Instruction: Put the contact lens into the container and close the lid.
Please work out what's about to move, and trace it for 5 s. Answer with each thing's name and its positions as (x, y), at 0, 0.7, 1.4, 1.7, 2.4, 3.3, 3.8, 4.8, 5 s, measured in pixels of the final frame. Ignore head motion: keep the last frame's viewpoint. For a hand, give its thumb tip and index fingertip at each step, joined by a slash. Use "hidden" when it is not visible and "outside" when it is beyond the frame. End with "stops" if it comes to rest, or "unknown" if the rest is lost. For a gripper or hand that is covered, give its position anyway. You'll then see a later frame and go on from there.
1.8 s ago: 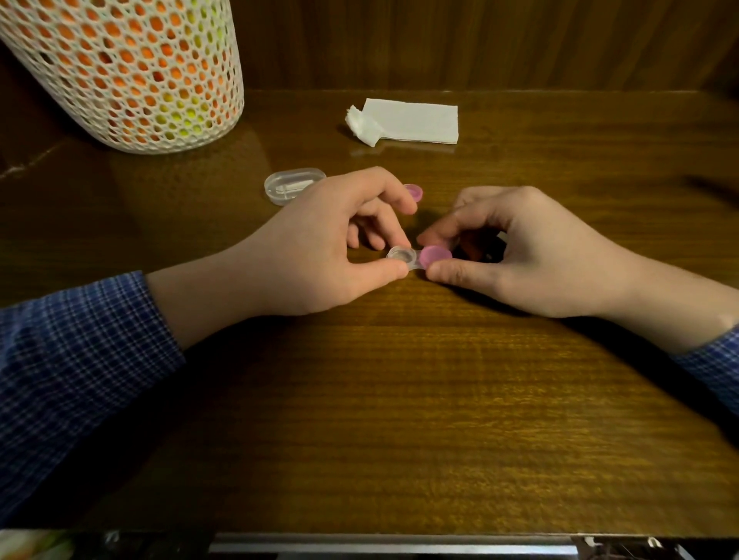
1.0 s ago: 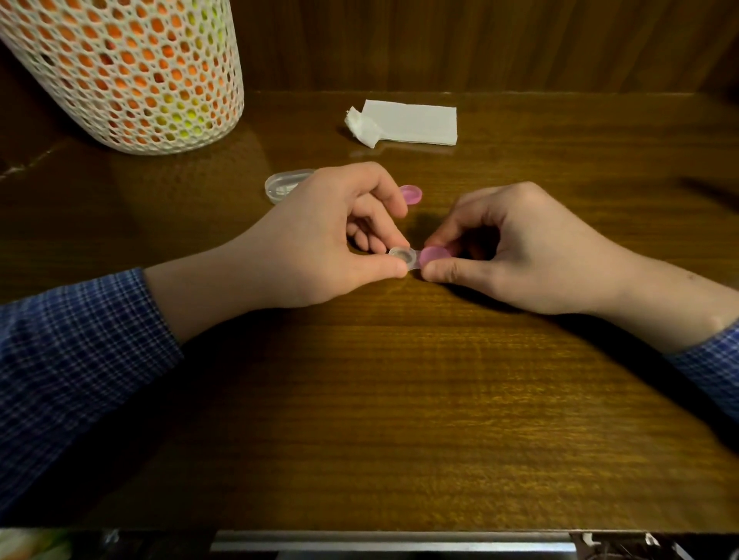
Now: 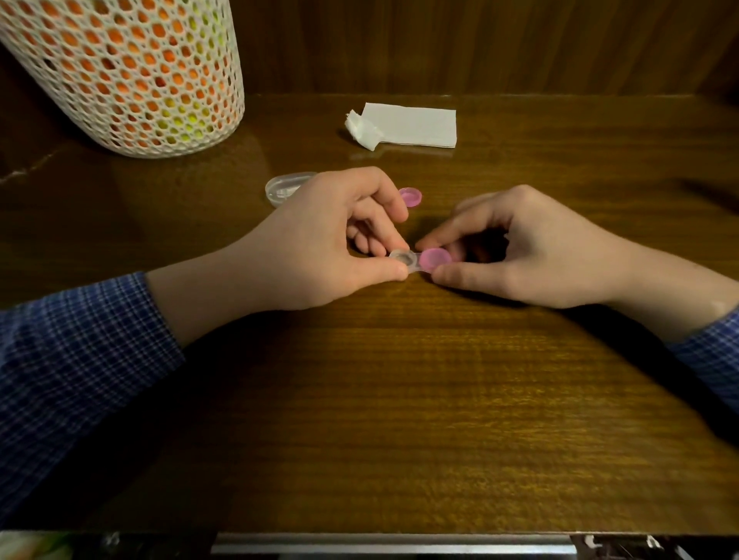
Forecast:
clear two-well contact lens container: (417, 262) (416, 262) (416, 257) (415, 256) (407, 261) (402, 261) stops
pink screw cap: (434, 260) (434, 257) (418, 243) (411, 241) (389, 257) stops
pink screw cap: (410, 197) (410, 197) (410, 197) (410, 197) (410, 197) (437, 192) (415, 241) (417, 257) (417, 257)
left hand: (409, 273)/(408, 221) (408, 273)/(416, 222) (377, 274)/(417, 202) (403, 266)/(414, 210) (396, 273)/(407, 256) (395, 270)/(403, 258) stops
right hand: (429, 274)/(410, 253) (418, 267)/(421, 258) (428, 247)/(417, 213) (403, 283)/(405, 196) (415, 272)/(405, 198) (436, 205)/(421, 195) (415, 256)/(419, 238) (416, 269)/(406, 253) (408, 271)/(408, 255)

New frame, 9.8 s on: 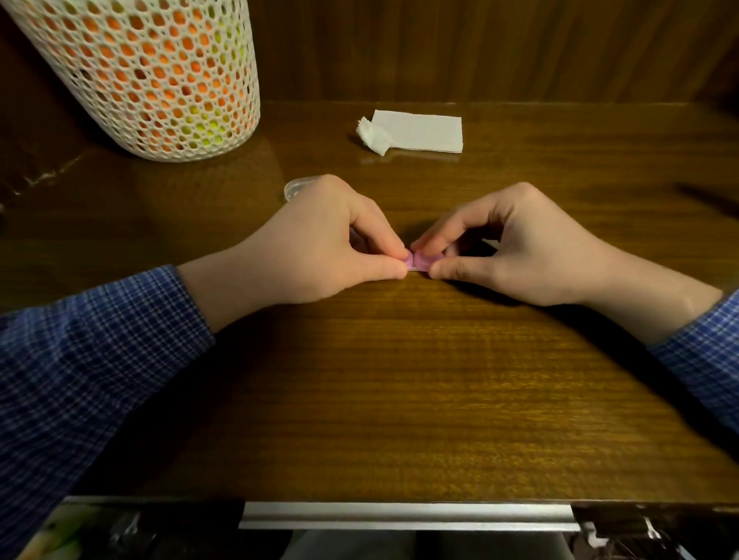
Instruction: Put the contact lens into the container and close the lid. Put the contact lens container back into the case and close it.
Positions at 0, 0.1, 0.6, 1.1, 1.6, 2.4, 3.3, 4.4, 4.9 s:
clear hinged plastic case: (309, 191) (309, 191) (309, 191) (309, 191) (309, 191) (310, 190) (400, 205) (402, 207) (407, 208)
small white tweezers: hidden hidden hidden hidden hidden (305, 186) (401, 200) (400, 199) (415, 212)
left hand: (406, 266)/(416, 253) (405, 266)/(415, 252) (408, 266)/(417, 255) (407, 265)/(414, 255) (403, 270)/(414, 256) (317, 205)/(325, 177) (400, 234)/(388, 181) (397, 244)/(387, 156) (399, 250)/(393, 168)
right hand: (432, 271)/(421, 255) (427, 272)/(419, 257) (424, 272)/(420, 264) (427, 269)/(420, 264) (424, 269)/(419, 262) (360, 178)/(349, 163) (409, 235)/(399, 205) (432, 184)/(428, 173) (410, 168)/(405, 175)

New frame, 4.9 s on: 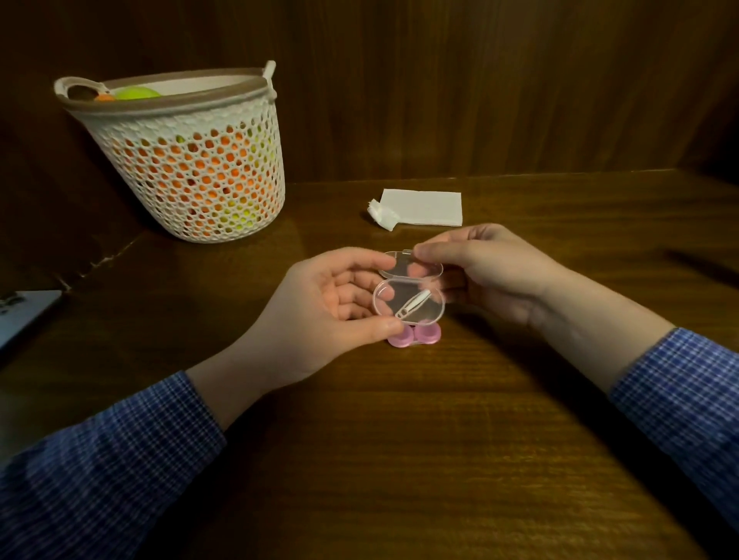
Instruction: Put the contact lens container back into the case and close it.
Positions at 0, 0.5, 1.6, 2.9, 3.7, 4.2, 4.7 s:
clear two-well contact lens container: (415, 337) (415, 337) (415, 337) (422, 328) (395, 310) stops
pink screw cap: (401, 336) (401, 336) (401, 336) (408, 326) (383, 310) stops
pink screw cap: (427, 333) (427, 333) (427, 333) (434, 324) (405, 305) stops
clear hinged plastic case: (409, 294) (384, 284) (388, 297) (388, 291) (387, 297) stops
small white tweezers: (413, 304) (389, 292) (394, 308) (389, 296) (382, 299) (384, 298) (388, 296)
left hand: (403, 331)/(396, 259) (379, 315)/(374, 269) (389, 320)/(385, 286) (375, 295)/(372, 285) (386, 319)/(382, 285) (386, 320)/(384, 289) (386, 330)/(360, 258)
right hand: (412, 254)/(407, 261) (437, 324)/(434, 307) (395, 303)/(383, 297) (432, 332)/(418, 320) (402, 307)/(395, 300) (404, 309)/(395, 307) (400, 317)/(407, 255)

